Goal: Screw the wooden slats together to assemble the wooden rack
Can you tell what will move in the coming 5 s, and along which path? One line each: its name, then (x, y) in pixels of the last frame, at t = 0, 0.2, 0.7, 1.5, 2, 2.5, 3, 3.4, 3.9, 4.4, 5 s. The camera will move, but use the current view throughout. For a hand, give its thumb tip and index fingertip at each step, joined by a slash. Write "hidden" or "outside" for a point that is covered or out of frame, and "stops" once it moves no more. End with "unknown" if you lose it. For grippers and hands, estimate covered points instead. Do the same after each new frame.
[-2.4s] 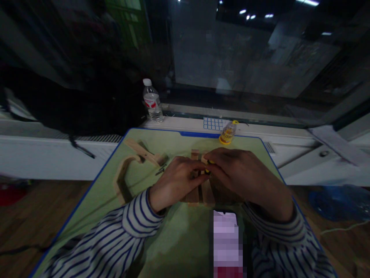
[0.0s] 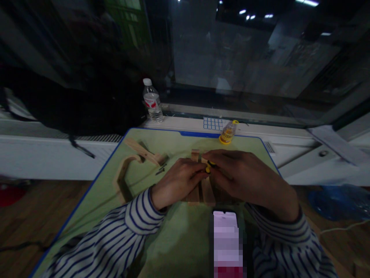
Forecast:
right hand: (214, 172)/(201, 159) (214, 170)/(201, 159) (208, 169)/(202, 159) (215, 170)/(201, 160) (208, 168)/(207, 161) (213, 170)/(205, 159) (221, 168)/(205, 162) (211, 169)/(204, 163) (209, 170)/(207, 161) (218, 170)/(202, 161) (211, 168)/(206, 160)

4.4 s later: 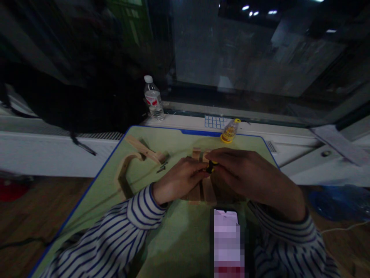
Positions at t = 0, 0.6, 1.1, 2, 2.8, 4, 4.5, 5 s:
right hand: (219, 168)/(203, 159) (212, 166)/(207, 158) (217, 168)/(203, 155) (209, 169)/(213, 165) (216, 169)/(205, 165) (210, 170)/(209, 161) (219, 169)/(204, 159) (217, 171)/(214, 167)

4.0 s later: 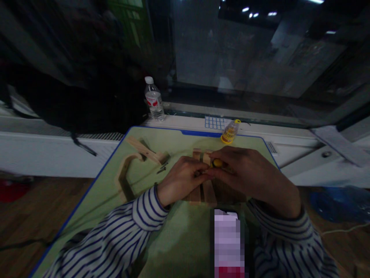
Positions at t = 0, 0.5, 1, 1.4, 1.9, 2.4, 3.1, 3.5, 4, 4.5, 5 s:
right hand: (210, 171)/(209, 162) (220, 170)/(204, 160) (217, 172)/(214, 167) (212, 166)/(221, 168) (216, 172)/(204, 156) (219, 169)/(209, 165) (214, 167)/(215, 166) (218, 170)/(203, 160) (217, 169)/(212, 169) (214, 167)/(214, 168) (216, 171)/(202, 156)

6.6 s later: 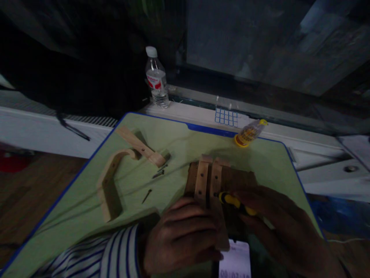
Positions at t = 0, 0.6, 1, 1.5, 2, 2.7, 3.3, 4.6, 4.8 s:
yellow and black screwdriver: (238, 203) (242, 204) (242, 204) (245, 210) (238, 194) (237, 198) (241, 191) (237, 191) (237, 195)
left hand: (225, 257)/(221, 240) (227, 261)/(221, 243) (228, 260)/(224, 243) (228, 263)/(224, 247) (226, 258)/(227, 242) (226, 254)/(227, 239) (224, 250)/(226, 236) (226, 248)/(227, 234) (227, 248)/(228, 234)
right hand: (248, 220)/(235, 196) (248, 221)/(237, 204) (252, 226)/(240, 205) (252, 219)/(235, 206) (242, 206)/(242, 193) (243, 212)/(246, 199) (239, 201)/(245, 185) (237, 201)/(242, 187) (242, 205)/(245, 192)

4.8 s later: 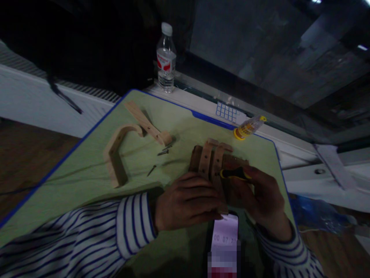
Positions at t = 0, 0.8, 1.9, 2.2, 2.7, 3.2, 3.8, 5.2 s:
yellow and black screwdriver: (235, 175) (238, 176) (232, 168) (231, 169) (235, 168) (230, 169) stops
left hand: (221, 217)/(224, 206) (218, 218)/(225, 201) (227, 177)/(227, 170) (228, 178)/(225, 170) (227, 179)/(223, 171) (226, 178)/(225, 172) (224, 178)/(229, 174) (227, 177)/(225, 172)
right hand: (237, 185)/(244, 170) (232, 180)/(239, 168) (240, 179)/(232, 164) (237, 180)/(233, 167) (236, 176)/(233, 161) (244, 184)/(231, 168) (238, 174)/(238, 168) (243, 179)/(233, 158)

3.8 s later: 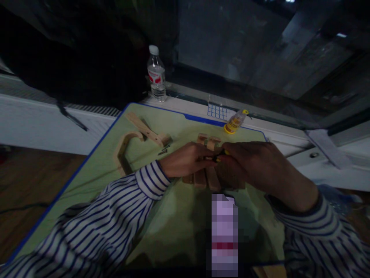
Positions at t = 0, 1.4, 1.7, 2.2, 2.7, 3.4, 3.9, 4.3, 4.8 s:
right hand: (225, 158)/(226, 155) (229, 162)/(219, 146) (233, 161)/(218, 153) (231, 158)/(228, 155) (230, 159)/(218, 151) (224, 160)/(214, 145) (224, 161)/(220, 158) (223, 157)/(223, 155) (225, 158)/(224, 161)

